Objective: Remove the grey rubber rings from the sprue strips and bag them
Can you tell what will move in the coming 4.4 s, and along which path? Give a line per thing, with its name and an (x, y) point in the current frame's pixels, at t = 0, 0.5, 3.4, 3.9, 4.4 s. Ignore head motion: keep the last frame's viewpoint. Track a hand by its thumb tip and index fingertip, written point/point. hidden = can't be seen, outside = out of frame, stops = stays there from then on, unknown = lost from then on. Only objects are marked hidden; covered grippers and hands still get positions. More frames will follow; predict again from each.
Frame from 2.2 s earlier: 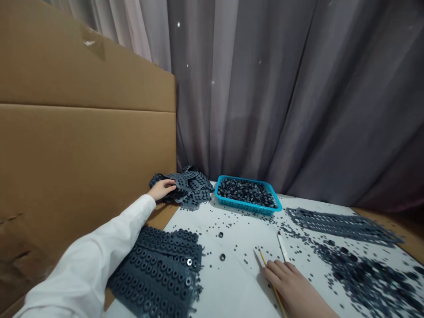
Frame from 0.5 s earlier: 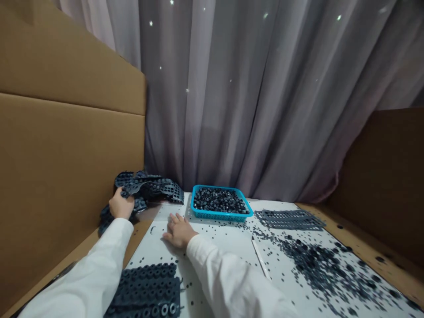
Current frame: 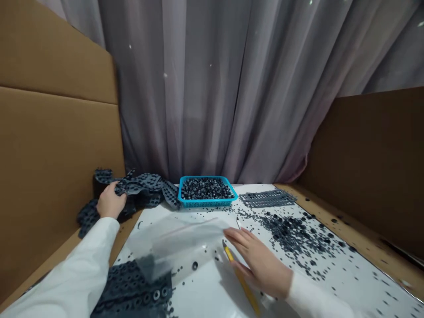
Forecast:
bunch of empty grey sprue strips: (129, 196) (147, 200) (143, 196) stops
clear zip bag with red seal: (182, 252) (214, 310) hidden (311, 220) (320, 225)
grey rubber ring: (190, 242) (190, 242) (218, 202) (232, 205) (233, 199)
left hand: (126, 192)/(119, 183) (151, 206)/(146, 195) (222, 195)/(220, 198) (234, 207)/(235, 204) (234, 201)/(233, 200)
right hand: (232, 259)/(221, 238) (231, 287)/(213, 264) unknown

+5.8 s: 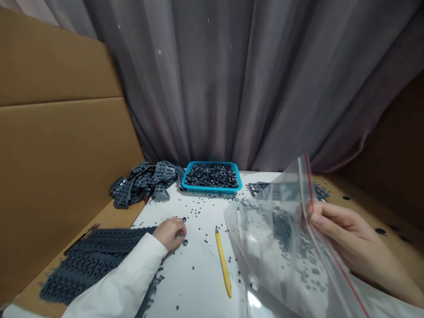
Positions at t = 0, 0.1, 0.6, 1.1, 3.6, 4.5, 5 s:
clear zip bag with red seal: (288, 243) (286, 242) (227, 238) (229, 235) (181, 177) (194, 197) (195, 197)
left hand: (180, 237)/(184, 236) (181, 234)/(185, 233) (231, 225)/(229, 255) (218, 213)/(217, 235) (209, 197)/(174, 167) (209, 206)/(192, 172) (195, 195)/(182, 168)
right hand: (311, 212)/(318, 229) (305, 210)/(315, 231) (231, 238)/(243, 257) unknown

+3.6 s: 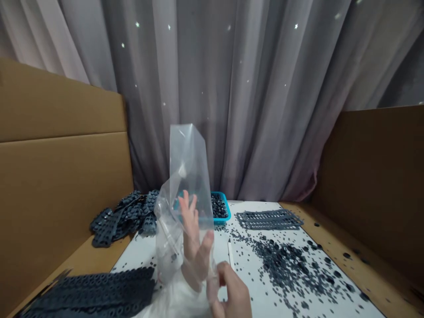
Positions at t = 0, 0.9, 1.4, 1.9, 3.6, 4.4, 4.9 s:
clear zip bag with red seal: (185, 208) (192, 226) (192, 227) (198, 197) (159, 259) (164, 268) (167, 265)
left hand: (208, 224)/(179, 199) (206, 235)/(194, 203) (193, 224)/(182, 199) outside/(204, 285) (160, 265)/(156, 245) (186, 223)/(189, 225) (169, 215)/(170, 217)

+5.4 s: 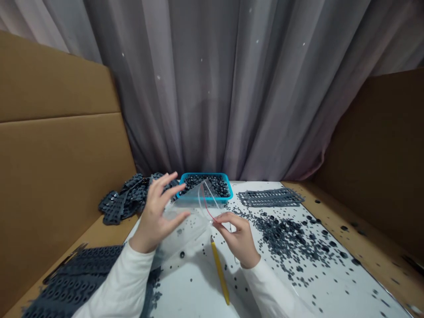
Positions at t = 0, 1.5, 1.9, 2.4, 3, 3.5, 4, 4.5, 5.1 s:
clear zip bag with red seal: (187, 221) (179, 222) (166, 221) (159, 227) (161, 225) (163, 224) (170, 227) (177, 229) (174, 236)
blue basket of rubber rings: (205, 187) (205, 187) (203, 187) (208, 209) (208, 239) (214, 246) (218, 256) stops
left hand: (189, 208)/(186, 185) (184, 215)/(183, 221) (167, 205)/(165, 209) (168, 204)/(166, 206) (168, 202)/(167, 203) (171, 201)/(169, 202) (178, 204)/(177, 205) (185, 215)/(184, 217) (188, 212)/(187, 211)
right hand: (215, 223)/(214, 225) (223, 189)/(222, 189) (226, 191)/(227, 191) (225, 229)/(227, 227) (248, 278)/(247, 266) (243, 230)/(253, 238) (259, 258)/(261, 255) (225, 243)/(223, 234) (224, 239)/(223, 235)

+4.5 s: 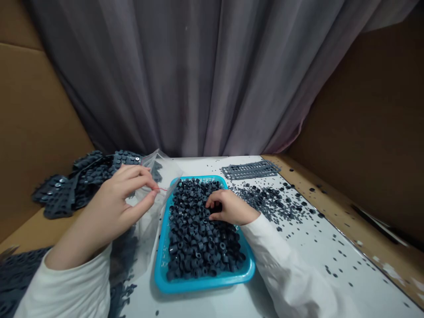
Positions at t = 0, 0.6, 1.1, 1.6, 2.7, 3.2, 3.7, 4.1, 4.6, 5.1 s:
clear zip bag with red seal: (144, 212) (143, 221) (144, 226) (135, 233) (135, 234) (137, 228) (139, 222) (138, 224) (133, 226) (134, 228)
grey rubber ring: hidden (208, 210) (209, 202) (201, 208) (203, 210) (197, 202) hidden hidden hidden hidden
left hand: (156, 192)/(156, 195) (161, 188)/(161, 188) (163, 187)/(166, 180) (197, 214)/(200, 199) (199, 213)/(201, 208) (196, 206)/(194, 201) (185, 197)/(183, 194) (185, 199)/(185, 196) (189, 203)/(188, 200) (193, 210)/(193, 207)
right hand: (210, 218)/(207, 210) (209, 214)/(207, 210) (208, 205)/(209, 205) (205, 208)/(203, 209) (207, 215)/(207, 207) (215, 200)/(216, 200) (238, 189)/(236, 188) (228, 216)/(224, 212) (221, 214)/(216, 208) (221, 207)/(219, 209)

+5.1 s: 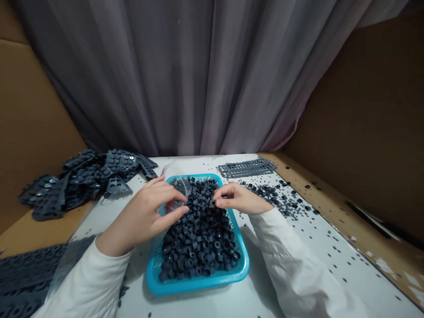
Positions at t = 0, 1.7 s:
clear zip bag with red seal: (123, 228) (94, 208)
left hand: (185, 209)/(186, 205) (80, 177)/(73, 178)
right hand: (215, 205)/(213, 207) (214, 192)/(210, 188)

